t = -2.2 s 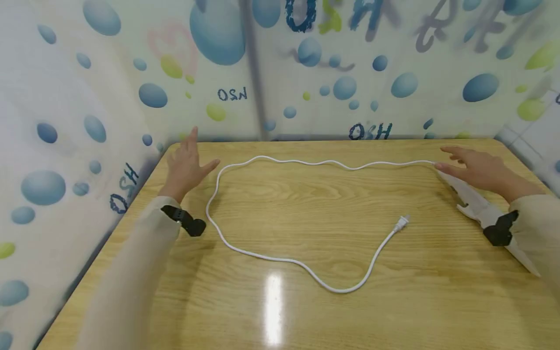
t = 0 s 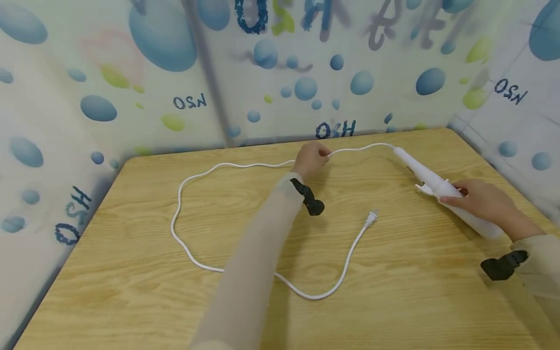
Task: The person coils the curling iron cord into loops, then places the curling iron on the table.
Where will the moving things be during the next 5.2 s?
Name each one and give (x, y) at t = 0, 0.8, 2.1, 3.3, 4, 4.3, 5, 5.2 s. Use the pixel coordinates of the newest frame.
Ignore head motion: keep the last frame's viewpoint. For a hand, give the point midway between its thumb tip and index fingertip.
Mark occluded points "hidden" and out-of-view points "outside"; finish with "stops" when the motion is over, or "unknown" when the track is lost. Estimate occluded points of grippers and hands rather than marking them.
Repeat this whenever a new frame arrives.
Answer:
white curling iron with cord: (444, 192) (413, 120) (354, 202) (358, 164) (339, 204) (338, 217) (338, 196) (343, 179)
left hand: (327, 156) (316, 149) (303, 158) (278, 183) (280, 181) (280, 171) (297, 179) (290, 183)
right hand: (440, 194) (419, 123) (365, 193) (374, 163) (356, 197) (350, 207) (352, 191) (359, 175)

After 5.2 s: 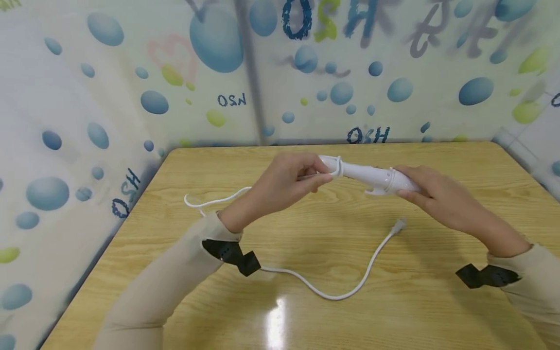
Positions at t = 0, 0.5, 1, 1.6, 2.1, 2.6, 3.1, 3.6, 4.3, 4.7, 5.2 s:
white curling iron with cord: (380, 178) (378, 171) (390, 157) (379, 177) (370, 203) (360, 222) (360, 210) (379, 171) (373, 184) (372, 191) (369, 199)
left hand: (325, 180) (338, 191) (321, 188) (302, 166) (295, 172) (304, 173) (323, 181) (324, 184) (314, 194) (309, 194) (298, 181)
right hand: (392, 179) (388, 174) (401, 161) (391, 179) (385, 202) (374, 218) (372, 207) (388, 175) (387, 186) (387, 192) (384, 199)

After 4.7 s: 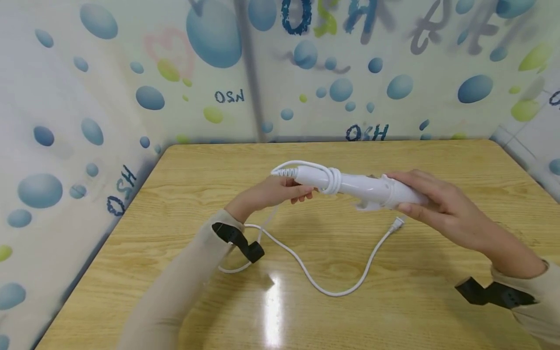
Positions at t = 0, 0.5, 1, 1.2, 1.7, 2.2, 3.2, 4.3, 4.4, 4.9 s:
white curling iron with cord: (372, 190) (369, 197) (359, 225) (356, 229) (360, 196) (371, 169) (377, 167) (354, 223) (356, 213) (374, 175)
left hand: (308, 192) (297, 178) (303, 170) (307, 170) (309, 174) (325, 195) (299, 173) (308, 174) (313, 178) (327, 192)
right hand: (387, 190) (385, 198) (371, 218) (366, 222) (371, 198) (381, 174) (393, 176) (364, 219) (367, 212) (386, 179)

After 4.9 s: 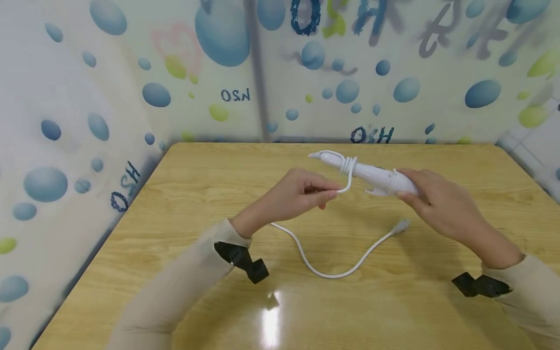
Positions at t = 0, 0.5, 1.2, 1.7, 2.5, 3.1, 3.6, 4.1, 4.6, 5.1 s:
white curling iron with cord: (382, 178) (380, 174) (399, 159) (387, 192) (374, 224) (364, 226) (369, 195) (384, 162) (392, 158) (394, 170)
left hand: (334, 195) (339, 201) (330, 183) (312, 176) (312, 172) (325, 172) (336, 181) (329, 185) (320, 182) (320, 175)
right hand: (393, 183) (391, 178) (415, 168) (405, 191) (390, 220) (375, 221) (380, 197) (396, 167) (405, 164) (412, 175)

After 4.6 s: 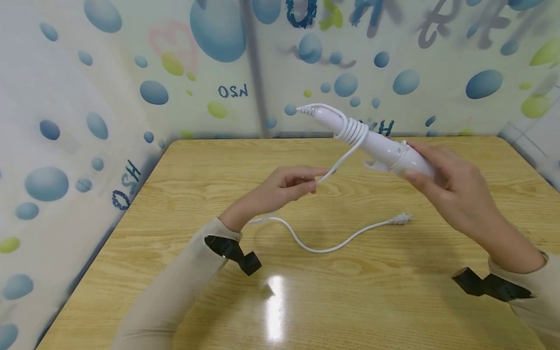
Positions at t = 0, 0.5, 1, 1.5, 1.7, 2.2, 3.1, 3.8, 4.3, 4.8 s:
white curling iron with cord: (388, 153) (390, 165) (400, 166) (378, 192) (374, 206) (362, 221) (365, 183) (381, 155) (388, 159) (387, 169)
left hand: (317, 178) (317, 170) (317, 172) (317, 167) (315, 157) (317, 160) (331, 186) (329, 198) (317, 193) (307, 189)
right hand: (402, 159) (408, 170) (418, 172) (396, 193) (390, 202) (372, 216) (374, 183) (391, 158) (401, 163) (404, 170)

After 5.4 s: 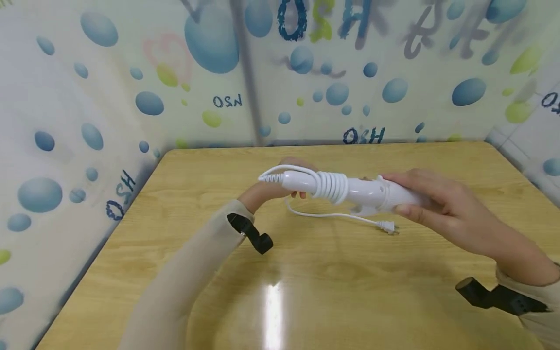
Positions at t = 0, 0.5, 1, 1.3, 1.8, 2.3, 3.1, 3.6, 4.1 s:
white curling iron with cord: (367, 193) (375, 186) (359, 224) (348, 250) (356, 213) (361, 183) (380, 151) (375, 160) (363, 188)
left hand: (310, 181) (309, 176) (293, 169) (291, 167) (306, 178) (319, 201) (315, 203) (320, 200) (305, 174)
right hand: (386, 191) (393, 188) (376, 220) (360, 239) (366, 212) (370, 183) (391, 155) (389, 164) (377, 189)

